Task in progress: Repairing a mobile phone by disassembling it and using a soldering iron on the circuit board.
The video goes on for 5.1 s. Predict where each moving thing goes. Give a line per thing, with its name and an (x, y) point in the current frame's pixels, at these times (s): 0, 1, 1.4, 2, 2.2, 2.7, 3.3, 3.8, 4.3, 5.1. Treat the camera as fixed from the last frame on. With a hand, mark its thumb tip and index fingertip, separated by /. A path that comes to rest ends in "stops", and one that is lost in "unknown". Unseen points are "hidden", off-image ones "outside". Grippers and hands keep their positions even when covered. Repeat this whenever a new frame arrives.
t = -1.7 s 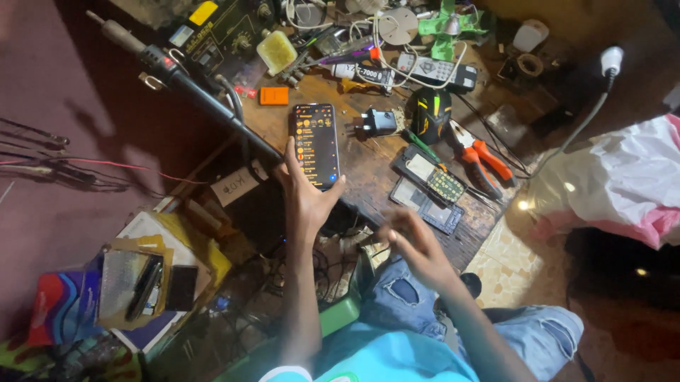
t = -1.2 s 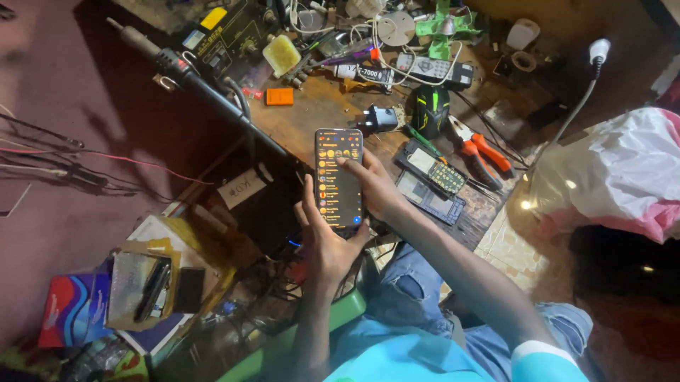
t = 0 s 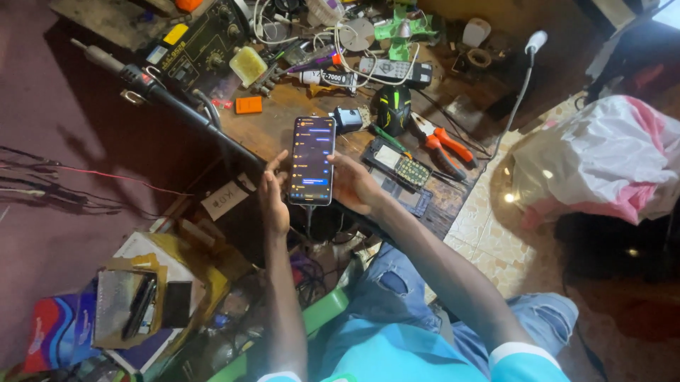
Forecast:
left hand: (267, 175)/(285, 153) (273, 173)/(282, 153) (280, 174)/(282, 155) (285, 176)/(280, 156) (286, 175)/(281, 155) (285, 175)/(280, 156) (285, 175)/(280, 158) (282, 176)/(282, 158) (281, 175)/(281, 159) (280, 170)/(275, 156)
right hand: (329, 158)/(314, 146) (321, 180)/(307, 147) (324, 178)/(311, 146) (323, 183)/(309, 151) (323, 183)/(309, 153) (322, 185)/(309, 152) (322, 184)/(308, 154) (319, 176)/(309, 154) stops

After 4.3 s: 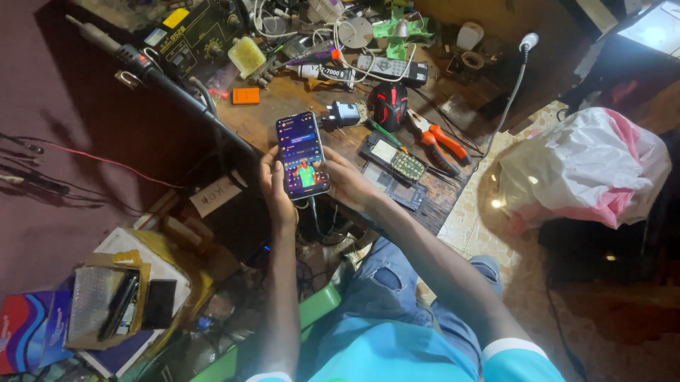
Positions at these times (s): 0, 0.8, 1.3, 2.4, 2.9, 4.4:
right hand: (314, 164)/(306, 143) (313, 168)/(304, 139) (313, 169)/(304, 140) (312, 167)/(304, 146) (312, 166)/(304, 146) (318, 166)/(309, 156)

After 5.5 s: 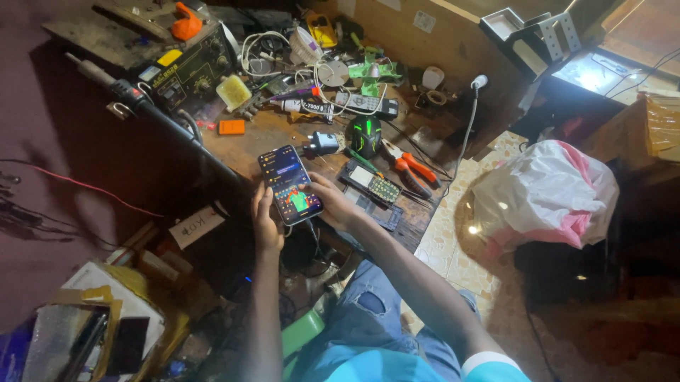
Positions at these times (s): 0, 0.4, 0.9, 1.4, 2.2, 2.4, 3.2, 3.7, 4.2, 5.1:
left hand: (269, 191)/(266, 176) (276, 191)/(269, 174) (274, 190)/(267, 173) (279, 196)/(263, 173) (272, 190)/(266, 177) (270, 191)/(264, 177) (275, 197)/(259, 164) (280, 198)/(263, 166) (281, 194)/(265, 161) (292, 198)/(269, 168)
right hand: (300, 189)/(294, 179) (303, 192)/(295, 177) (303, 197)/(294, 177) (304, 193)/(295, 178) (303, 196)/(294, 177) (299, 207)/(292, 175) (307, 196)/(294, 166) (302, 186)/(296, 169) (302, 184)/(298, 170) (306, 192)/(298, 170)

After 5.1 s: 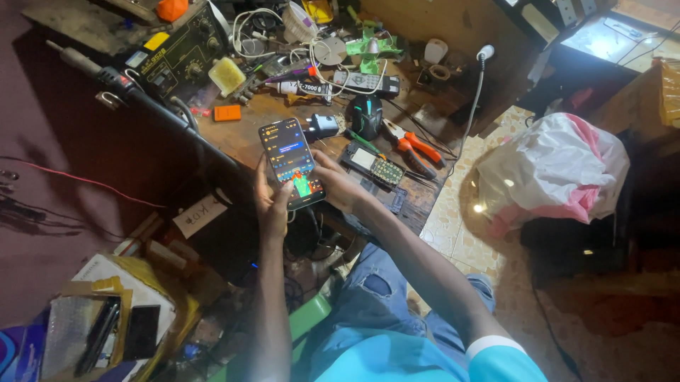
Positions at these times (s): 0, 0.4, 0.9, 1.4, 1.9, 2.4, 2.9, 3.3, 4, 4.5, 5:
left hand: (292, 184)/(268, 154) (291, 180)/(267, 149) (290, 178)/(268, 144) (283, 179)/(262, 144) (284, 177)/(262, 148) (283, 180)/(261, 143) (281, 177)/(260, 144) (277, 183)/(260, 150) (280, 178)/(261, 145) (282, 180)/(262, 146) (286, 186)/(264, 150)

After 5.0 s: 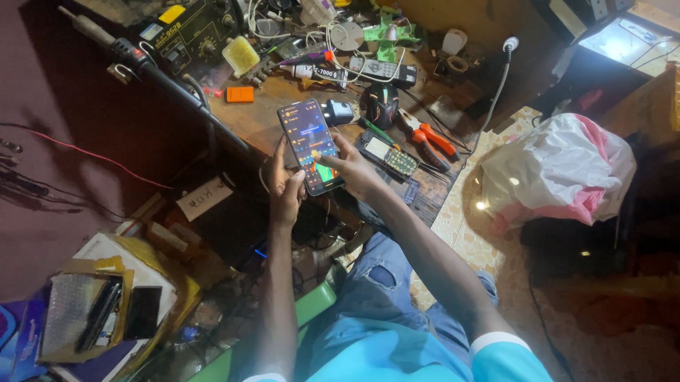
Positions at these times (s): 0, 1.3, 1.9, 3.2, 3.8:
smartphone with lit screen: (311, 146) (309, 143) (311, 147) (257, 127) (274, 108)
left hand: (300, 171)/(279, 132) (297, 166)/(277, 129) (302, 166)/(283, 128) (290, 160)/(240, 128) (303, 143)/(261, 107)
right hand: (314, 158)/(316, 137) (322, 147)/(314, 135) (327, 139)/(318, 142) (401, 229)/(396, 213) (413, 183)/(427, 154)

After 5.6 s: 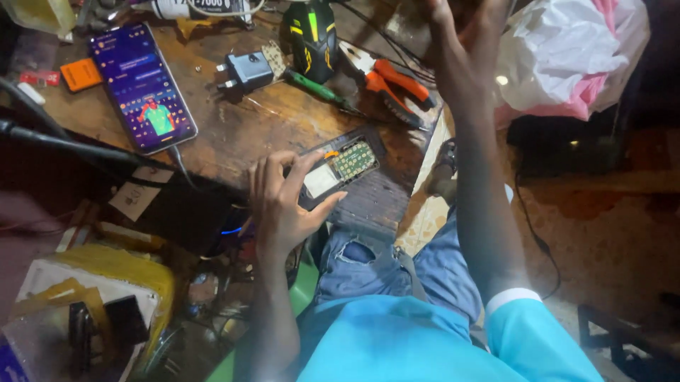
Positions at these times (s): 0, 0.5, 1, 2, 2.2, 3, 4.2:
opened keypad phone with exposed circuit board: (336, 170) (365, 203) (331, 173) (314, 181) (314, 184) (316, 185) (325, 190)
soldering iron with pale handle: hidden hidden (511, 215) (391, 232) (389, 230) (410, 240) (396, 228)
left hand: (345, 189)/(319, 152) (366, 224)/(342, 187) (341, 194)/(311, 167) (315, 188)/(288, 166) (317, 192)/(287, 168) (322, 203)/(292, 171) (333, 199)/(306, 165)
right hand: outside outside (608, 217)/(491, 203) (394, 248)/(402, 222) (398, 249)/(399, 220) (418, 254)/(420, 230) (398, 241)/(405, 219)

